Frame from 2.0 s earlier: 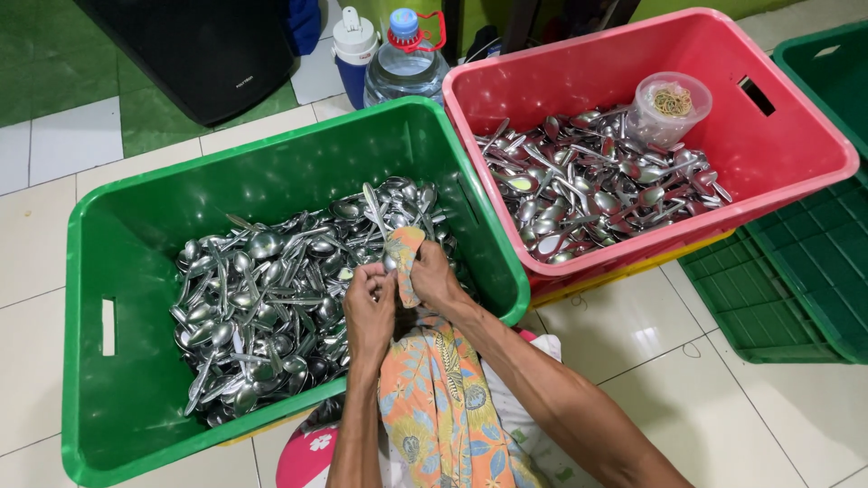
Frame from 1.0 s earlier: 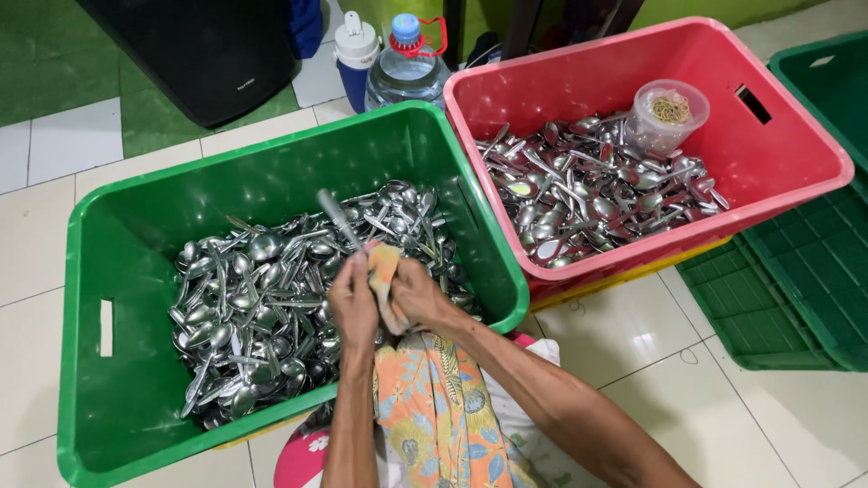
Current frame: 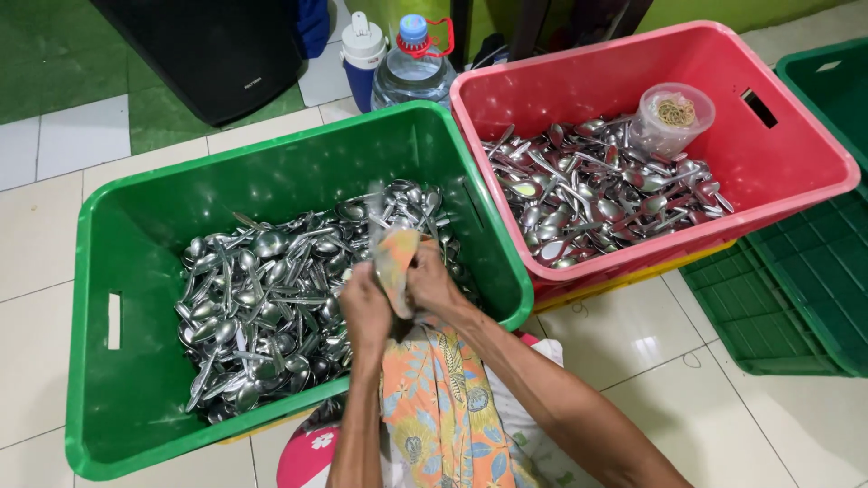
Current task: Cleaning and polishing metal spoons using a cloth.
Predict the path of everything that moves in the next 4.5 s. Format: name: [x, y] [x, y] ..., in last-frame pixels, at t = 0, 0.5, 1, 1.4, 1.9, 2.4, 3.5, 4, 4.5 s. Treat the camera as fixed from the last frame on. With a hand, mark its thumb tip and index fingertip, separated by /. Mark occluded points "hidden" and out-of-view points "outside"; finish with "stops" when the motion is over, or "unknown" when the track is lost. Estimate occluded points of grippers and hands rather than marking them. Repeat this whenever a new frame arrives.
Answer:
metal spoon: [378, 237] [417, 255] [385, 236] [355, 246] [334, 257] [392, 230] [393, 227] [355, 247] [325, 259]
left hand: [368, 272]/[386, 273] [393, 277]/[415, 286] [392, 288]/[378, 247] [365, 262]/[385, 262] [341, 260]/[362, 256] [385, 276]/[398, 276] [387, 291]/[370, 250] [356, 255]/[381, 242] [321, 257]/[330, 254]
right hand: [393, 268]/[384, 266] [448, 214]/[441, 216] [400, 274]/[388, 266] [395, 271]/[386, 271] [386, 259]/[375, 251] [400, 260]/[388, 255] [397, 275]/[389, 269] [381, 285]/[376, 287] [381, 295]/[372, 305]

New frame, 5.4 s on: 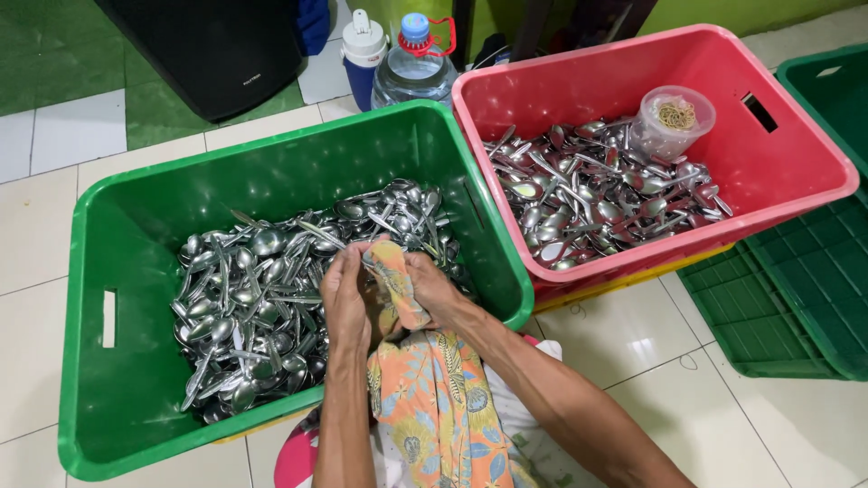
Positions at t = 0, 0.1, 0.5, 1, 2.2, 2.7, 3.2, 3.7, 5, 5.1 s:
orange floral cloth: [429, 374] [429, 374] [428, 374] [426, 375] [430, 362] [430, 374] [429, 375] [427, 376] [424, 404] [420, 398]
metal spoon: [339, 244] [340, 245] [330, 245] [295, 264] [415, 260] [360, 236] [349, 240] [326, 252] hidden hidden
left hand: [355, 244]/[374, 240] [357, 245]/[374, 247] [345, 247]/[360, 252] [294, 258]/[314, 248] [396, 290]/[406, 299] [367, 271]/[382, 281] [360, 264]/[373, 256] [338, 254]/[356, 253] [364, 211]/[366, 211] [353, 237]/[351, 233]
right hand: [392, 273]/[380, 271] [391, 275]/[378, 274] [382, 279]/[363, 268] [390, 264]/[385, 297] [443, 218]/[437, 221] [385, 265]/[387, 276] [386, 273]/[386, 286] [403, 255]/[400, 274] [380, 309]/[386, 306] [374, 314]/[380, 313]

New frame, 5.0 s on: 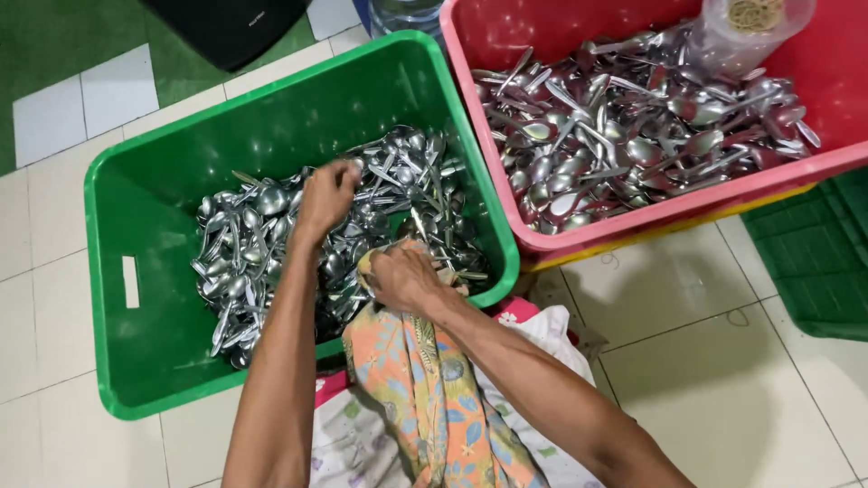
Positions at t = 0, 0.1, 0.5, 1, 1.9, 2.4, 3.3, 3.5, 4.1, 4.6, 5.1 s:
orange floral cloth: [420, 373] [415, 368] [403, 349] [409, 276] [411, 335] [424, 343] [425, 338] [423, 338] [412, 349] [412, 345] [426, 333]
metal spoon: hidden hidden hidden hidden [336, 185] [399, 209] [407, 184] [398, 200] [335, 222] [374, 207] [402, 243]
left hand: [353, 175]/[359, 173] [354, 199]/[353, 194] [349, 187]/[342, 177] [346, 181]/[349, 171] [336, 227]/[335, 222] [373, 245]/[381, 238] [358, 252]/[360, 234] [403, 272]/[398, 256] [330, 226]/[334, 212] [368, 240]/[361, 232] [383, 271]/[383, 274]
right hand: [373, 280]/[382, 274] [366, 285]/[376, 282] [368, 298]/[374, 294] [369, 302]/[371, 304] [382, 203]/[380, 213] [405, 187]/[404, 193] [409, 196]/[407, 202] [384, 196]/[396, 194] [353, 253]/[354, 256] [369, 222]/[365, 227] [420, 189]/[418, 195]

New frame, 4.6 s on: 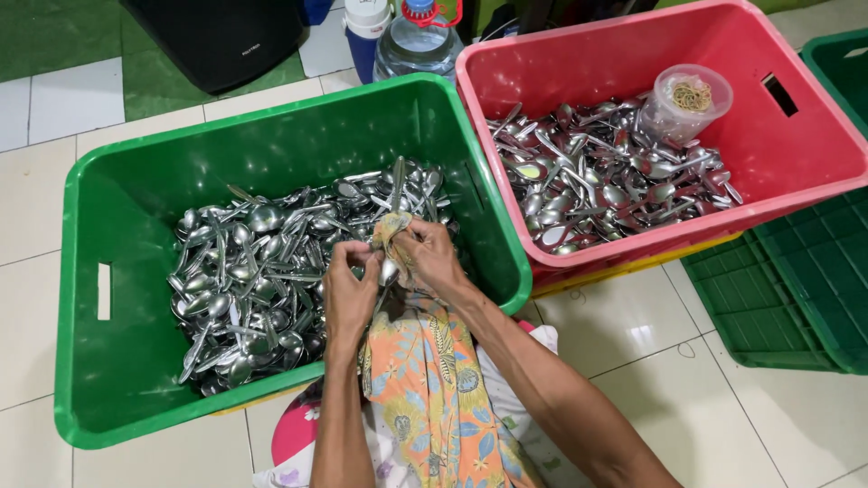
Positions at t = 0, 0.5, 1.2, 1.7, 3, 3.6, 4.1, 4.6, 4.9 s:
orange floral cloth: [425, 359] [428, 354] [430, 357] [423, 368] [435, 367] [433, 360] [434, 349] [434, 344] [434, 352]
metal spoon: [393, 228] [410, 265] [326, 249] [287, 228] [404, 254] [404, 240] [362, 231] [366, 223] hidden
left hand: [382, 259]/[374, 252] [392, 290]/[391, 293] [373, 242]/[395, 255] [323, 246]/[330, 227] [401, 268]/[415, 285] [399, 262]/[419, 273] [360, 257]/[382, 259] [364, 248]/[380, 245] [389, 255]/[405, 257]
right hand: [391, 240]/[386, 244] [431, 217]/[429, 222] [401, 238]/[391, 235] [390, 260]/[380, 261] [412, 219]/[410, 217] [412, 227]/[412, 221] [453, 195]/[445, 186] [431, 212]/[423, 198] [397, 215]/[392, 212]

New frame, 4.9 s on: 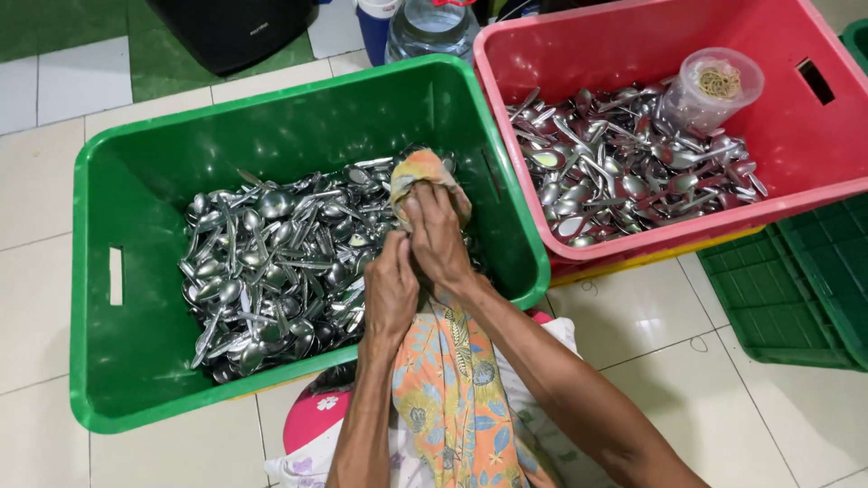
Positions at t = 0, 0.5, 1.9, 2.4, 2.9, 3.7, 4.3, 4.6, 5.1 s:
orange floral cloth: [445, 342] [444, 346] [439, 333] [445, 337] [441, 343] [431, 352] [429, 361] stops
metal spoon: hidden hidden [410, 217] [428, 225] [388, 207] [326, 227] [306, 223] [388, 211] [395, 221]
left hand: [400, 242]/[417, 244] [426, 252]/[435, 258] [398, 247]/[412, 253] [416, 248]/[434, 254] [388, 243]/[400, 242] [287, 214]/[311, 209] [258, 217]/[284, 189] [392, 237]/[374, 204] [367, 254]/[372, 244]
right hand: [409, 201]/[403, 198] [478, 173]/[452, 195] [430, 188]/[423, 185] [447, 174]/[426, 186] [405, 208]/[395, 217] [364, 265]/[375, 287] [365, 271]/[374, 285] [396, 212]/[397, 216] [407, 222]/[408, 218]

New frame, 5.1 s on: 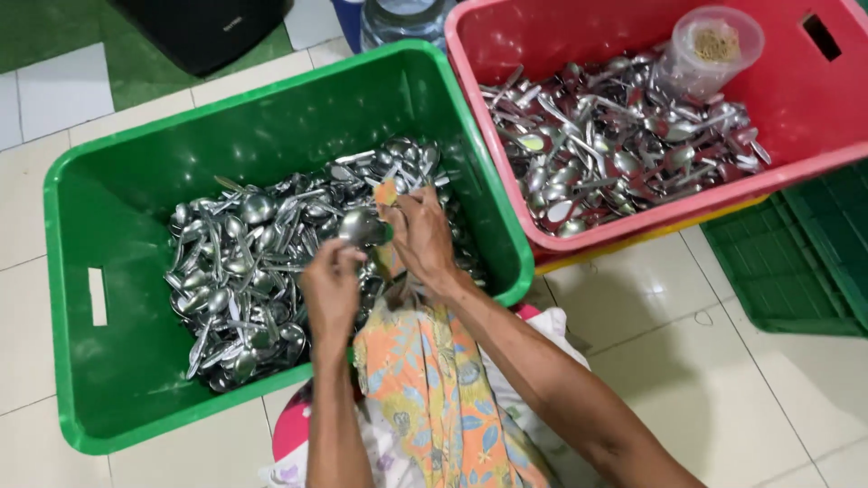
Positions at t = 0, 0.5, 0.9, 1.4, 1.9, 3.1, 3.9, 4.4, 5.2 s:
orange floral cloth: [420, 355] [419, 367] [423, 349] [423, 336] [421, 338] [431, 353] [427, 334] [435, 339] [438, 351]
metal spoon: [373, 221] [573, 68] hidden hidden hidden hidden hidden hidden hidden
metal spoon: hidden hidden hidden hidden hidden hidden [390, 199] [402, 194] [329, 209]
left hand: [352, 254]/[356, 244] [398, 103]/[391, 84] [341, 236]/[341, 234] [337, 271]/[334, 271] [327, 224]/[320, 215] [369, 231]/[383, 228] [387, 223]/[377, 209] [423, 238]/[404, 254] [312, 220]/[339, 201]
right hand: [390, 219]/[391, 215] [390, 274]/[395, 280] [413, 214]/[414, 227] [411, 215]/[407, 221] [411, 221]/[403, 219] [384, 201]/[384, 193] [415, 174]/[412, 181] [418, 178]/[415, 188] [407, 206]/[389, 206]

